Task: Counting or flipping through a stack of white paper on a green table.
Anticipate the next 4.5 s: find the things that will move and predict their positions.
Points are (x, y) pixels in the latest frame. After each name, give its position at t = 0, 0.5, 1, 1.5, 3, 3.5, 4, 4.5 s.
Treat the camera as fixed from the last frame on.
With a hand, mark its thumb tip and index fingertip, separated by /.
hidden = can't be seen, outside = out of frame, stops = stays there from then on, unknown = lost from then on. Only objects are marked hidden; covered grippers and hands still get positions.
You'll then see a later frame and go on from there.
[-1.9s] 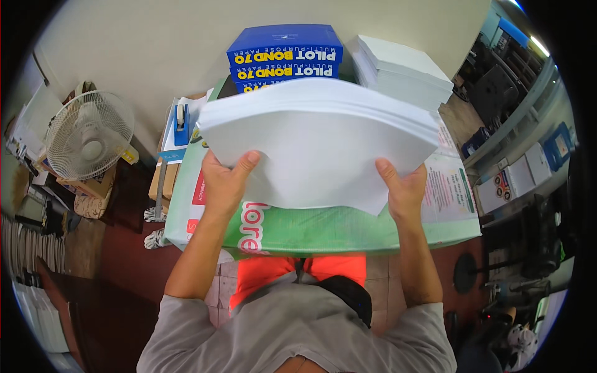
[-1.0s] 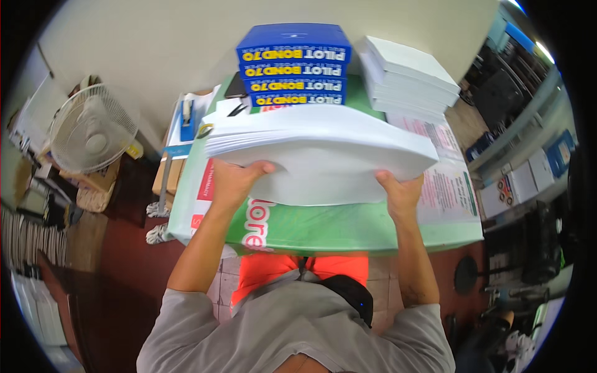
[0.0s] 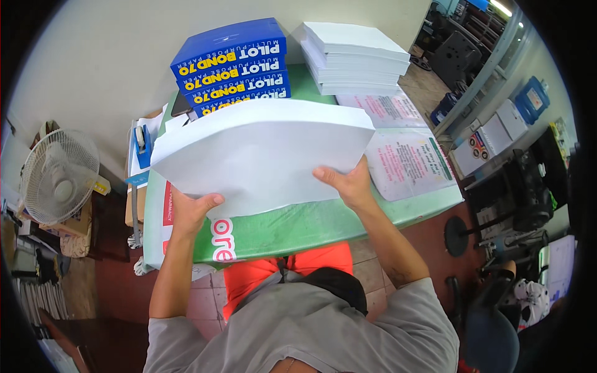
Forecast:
stack of white paper: (264, 157) (258, 160) (254, 179) (268, 196) (283, 212) (287, 218) (283, 209) (275, 215)
left hand: (225, 193)/(203, 161) (220, 190)/(211, 172) (224, 191)/(219, 186) (238, 223)/(241, 216) (254, 208)/(235, 190) (264, 191)/(251, 175) (258, 226)/(246, 204) (253, 235)/(246, 211)
right hand: (317, 169)/(323, 144) (308, 134)/(318, 115) (258, 218)/(261, 173) (327, 228)/(305, 239) (324, 216)/(330, 181) (314, 192)/(311, 187) (323, 184)/(324, 178) (321, 188)/(329, 170)

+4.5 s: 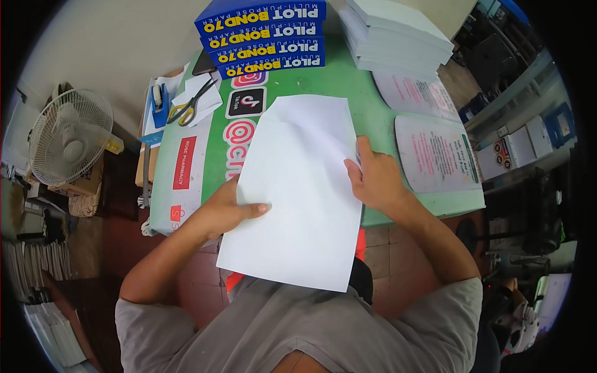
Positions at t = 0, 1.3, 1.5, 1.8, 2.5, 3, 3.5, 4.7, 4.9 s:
stack of white paper: (297, 189) (309, 182) (315, 182) (309, 166) (300, 175) (308, 188) (306, 186) (294, 110) (295, 110)
left hand: (270, 208)/(265, 181) (285, 159)/(276, 152) (279, 156)/(267, 131) (280, 139)/(280, 133) (266, 175)/(264, 165) (273, 159)/(262, 140) (269, 155)/(269, 154) (242, 127)/(220, 93) (252, 147)/(226, 97)
right hand: (350, 167)/(360, 149) (357, 176)/(363, 148) (355, 157)/(355, 132) (350, 151)/(354, 118) (348, 193)/(353, 155) (354, 173)/(362, 134) (355, 170)/(345, 158) (367, 123)/(385, 91) (349, 134)/(369, 95)

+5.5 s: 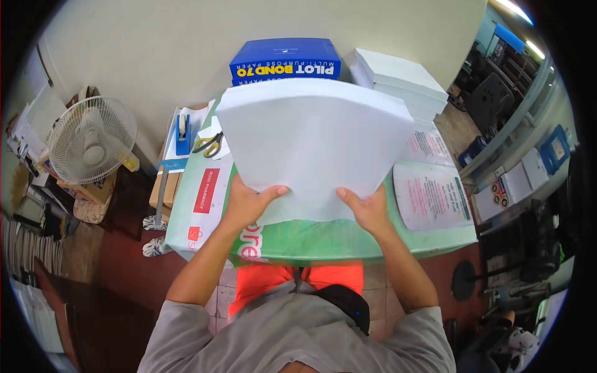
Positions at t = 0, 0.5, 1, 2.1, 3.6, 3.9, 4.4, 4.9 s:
stack of white paper: (312, 151) (302, 201) (309, 213) (312, 214) (314, 224) (310, 223) (323, 152) (314, 163)
left hand: (288, 187)/(272, 162) (278, 176)/(288, 193) (287, 208)/(276, 193) (276, 217)/(271, 187) (295, 203)/(290, 182) (288, 216)/(286, 207) (263, 165)/(268, 146) (273, 185)/(257, 154)
right hand: (340, 189)/(346, 170) (331, 214)/(347, 195) (347, 216)/(351, 188) (331, 243)/(345, 213) (340, 210)/(332, 200) (338, 223)/(332, 214) (378, 179)/(368, 165) (366, 185)/(374, 159)

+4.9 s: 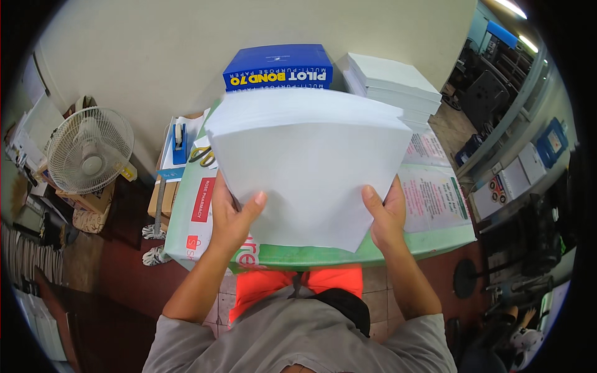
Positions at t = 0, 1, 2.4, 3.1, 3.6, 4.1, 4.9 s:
stack of white paper: (308, 170) (304, 174) (298, 211) (294, 245) (295, 246) (300, 240) (295, 220)
left hand: (267, 193)/(251, 162) (273, 178)/(257, 157) (234, 230)/(257, 227) (268, 281)/(268, 271) (270, 284)/(271, 270) (263, 263)/(266, 252) (281, 207)/(261, 192)
right hand: (361, 190)/(369, 163) (351, 173)/(363, 149) (343, 260)/(336, 248) (344, 269)/(333, 264) (333, 280)/(333, 258) (347, 269)/(340, 254) (308, 198)/(317, 185)

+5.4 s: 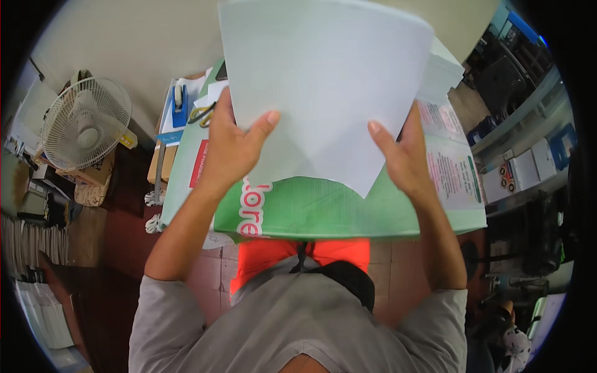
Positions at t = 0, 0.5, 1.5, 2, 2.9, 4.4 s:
stack of white paper: (322, 93) (326, 100) (323, 102) (321, 106) (315, 173) (321, 185)
left hand: (278, 113)/(258, 87) (298, 118)/(276, 98) (294, 121)/(277, 102) (295, 139)/(275, 116) (288, 147)/(276, 142) (285, 180)/(274, 153)
right hand: (375, 123)/(387, 96) (362, 123)/(373, 100) (362, 123)/(375, 100) (353, 142)/(362, 116) (359, 173)/(366, 151) (350, 212)/(354, 182)

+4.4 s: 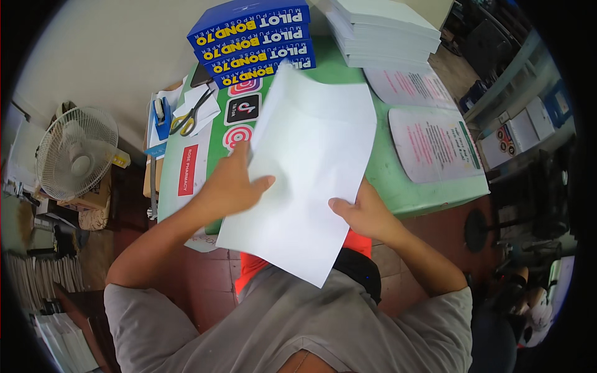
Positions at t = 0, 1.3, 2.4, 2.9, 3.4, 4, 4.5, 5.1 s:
stack of white paper: (303, 175) (294, 190) (303, 173) (299, 182) (298, 177) (300, 182) (298, 151) (294, 103)
left hand: (266, 175)/(253, 150) (267, 168)/(264, 180) (267, 149)/(257, 141) (282, 145)/(259, 137) (267, 159)/(262, 153) (259, 163)/(261, 162) (245, 131)/(253, 125) (253, 130)/(229, 99)
right hand: (336, 199)/(336, 167) (321, 165)/(316, 146) (330, 147)/(339, 138) (312, 144)/(329, 136) (335, 160)/(339, 147) (340, 168)/(336, 150) (353, 131)/(343, 126) (346, 121)/(357, 90)

